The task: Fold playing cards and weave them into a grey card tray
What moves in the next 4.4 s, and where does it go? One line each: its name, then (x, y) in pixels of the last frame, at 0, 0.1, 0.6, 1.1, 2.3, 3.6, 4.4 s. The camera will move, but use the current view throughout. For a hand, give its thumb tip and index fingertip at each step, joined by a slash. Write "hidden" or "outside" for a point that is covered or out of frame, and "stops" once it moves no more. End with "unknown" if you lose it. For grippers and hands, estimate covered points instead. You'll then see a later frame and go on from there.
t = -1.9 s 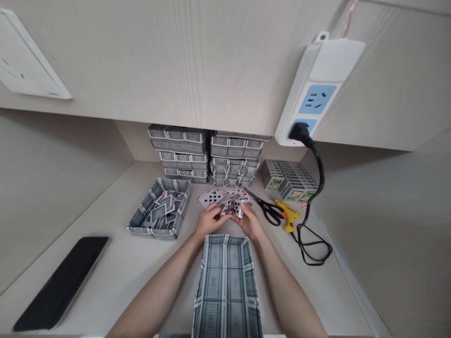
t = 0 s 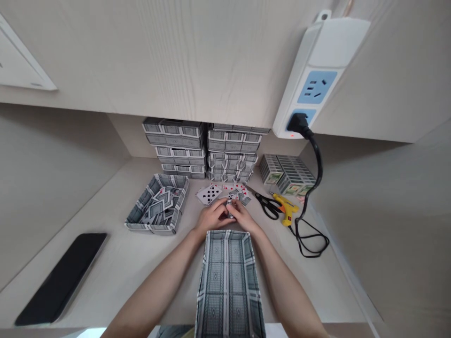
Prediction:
left hand: (232, 221)/(227, 214) (233, 222)/(228, 215) (226, 209)/(229, 212) (226, 214)/(223, 195) (225, 216)/(229, 199) (225, 205)/(222, 213) (220, 201)/(220, 210)
right hand: (229, 207)/(229, 204) (230, 208)/(228, 202) (226, 217)/(231, 198) (233, 205)/(231, 198) (233, 206)/(233, 209) (227, 217)/(228, 214) (227, 213)/(227, 210)

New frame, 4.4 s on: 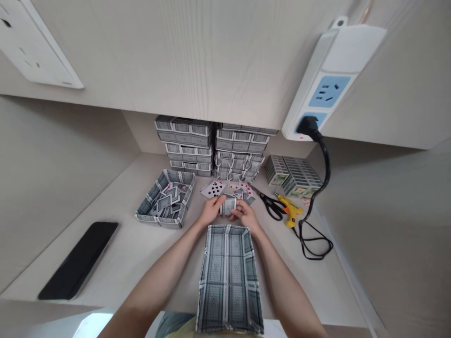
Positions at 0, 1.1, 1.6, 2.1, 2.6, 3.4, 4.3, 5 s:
folded grey-backed playing card piece: (228, 206) (231, 205) (233, 203) (232, 215) stops
pair of spade playing cards: (216, 189) (216, 189) (216, 189) (216, 189) (218, 190) (237, 202) (238, 195) (233, 208)
left hand: (224, 198)/(224, 207) (228, 204)/(226, 206) (228, 204)/(226, 201) (218, 198)/(215, 188) (217, 200)/(216, 190) (227, 208)/(236, 205) (217, 203)/(221, 196) (222, 205)/(229, 207)
right hand: (231, 211)/(231, 207) (232, 208)/(235, 203) (239, 204)/(238, 204) (239, 205)/(239, 205) (238, 206)/(237, 210) (245, 200)/(239, 205) (247, 199)/(245, 201) (239, 202)/(238, 206)

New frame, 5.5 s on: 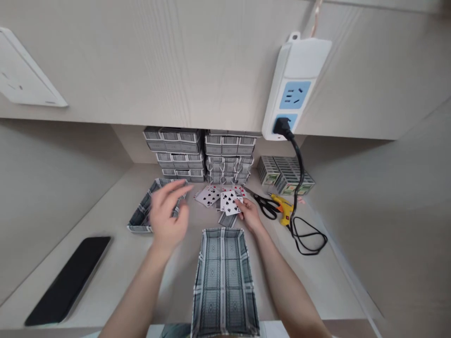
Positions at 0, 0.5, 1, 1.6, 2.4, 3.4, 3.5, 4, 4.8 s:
left hand: (181, 203)/(188, 190) (109, 270)/(92, 254) (207, 214)/(207, 200) (224, 204)/(224, 205) (223, 205)/(222, 211) (221, 205)/(218, 213) (222, 205)/(220, 212) (220, 203)/(218, 213) (221, 205)/(222, 203)
right hand: (238, 201)/(237, 205) (238, 203)/(238, 207) (238, 204)/(237, 206) (233, 206)/(234, 206) stops

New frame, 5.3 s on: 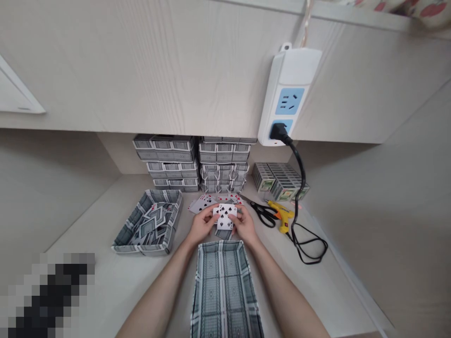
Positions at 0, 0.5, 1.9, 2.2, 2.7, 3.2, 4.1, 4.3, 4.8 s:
left hand: (219, 216)/(219, 206) (218, 215)/(219, 206) (218, 214)/(217, 215) (217, 214)/(217, 217) stops
right hand: (230, 216)/(234, 208) (228, 216)/(232, 207) (229, 215)/(230, 216) (229, 216)/(230, 215) (229, 217)/(229, 215) (230, 216)/(230, 214) (229, 216)/(232, 219) stops

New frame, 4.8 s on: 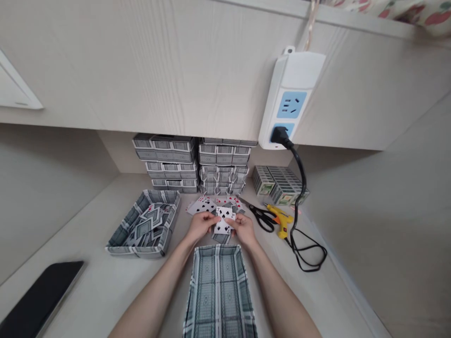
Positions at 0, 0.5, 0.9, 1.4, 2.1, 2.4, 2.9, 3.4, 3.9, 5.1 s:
right hand: (227, 220)/(231, 224) (225, 221)/(228, 224) (223, 222)/(225, 225) (224, 224)/(224, 224) (226, 222)/(225, 220) (226, 223)/(225, 220) (229, 218)/(227, 216) (227, 220)/(226, 218) (226, 221)/(225, 220) (224, 223)/(224, 224)

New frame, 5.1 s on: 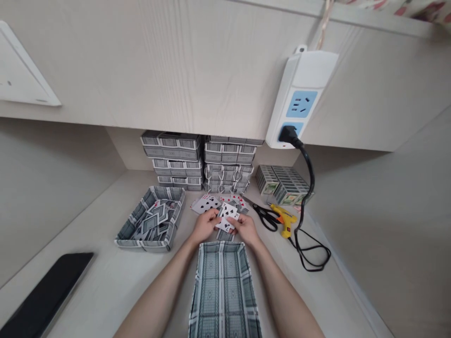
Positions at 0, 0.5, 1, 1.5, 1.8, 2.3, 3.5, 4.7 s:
left hand: (223, 218)/(220, 218) (223, 216)/(218, 227) (222, 215)/(222, 218) (221, 212)/(219, 223) (221, 213)/(218, 225) (224, 217)/(219, 223) (224, 216)/(218, 225) (226, 216)/(223, 224)

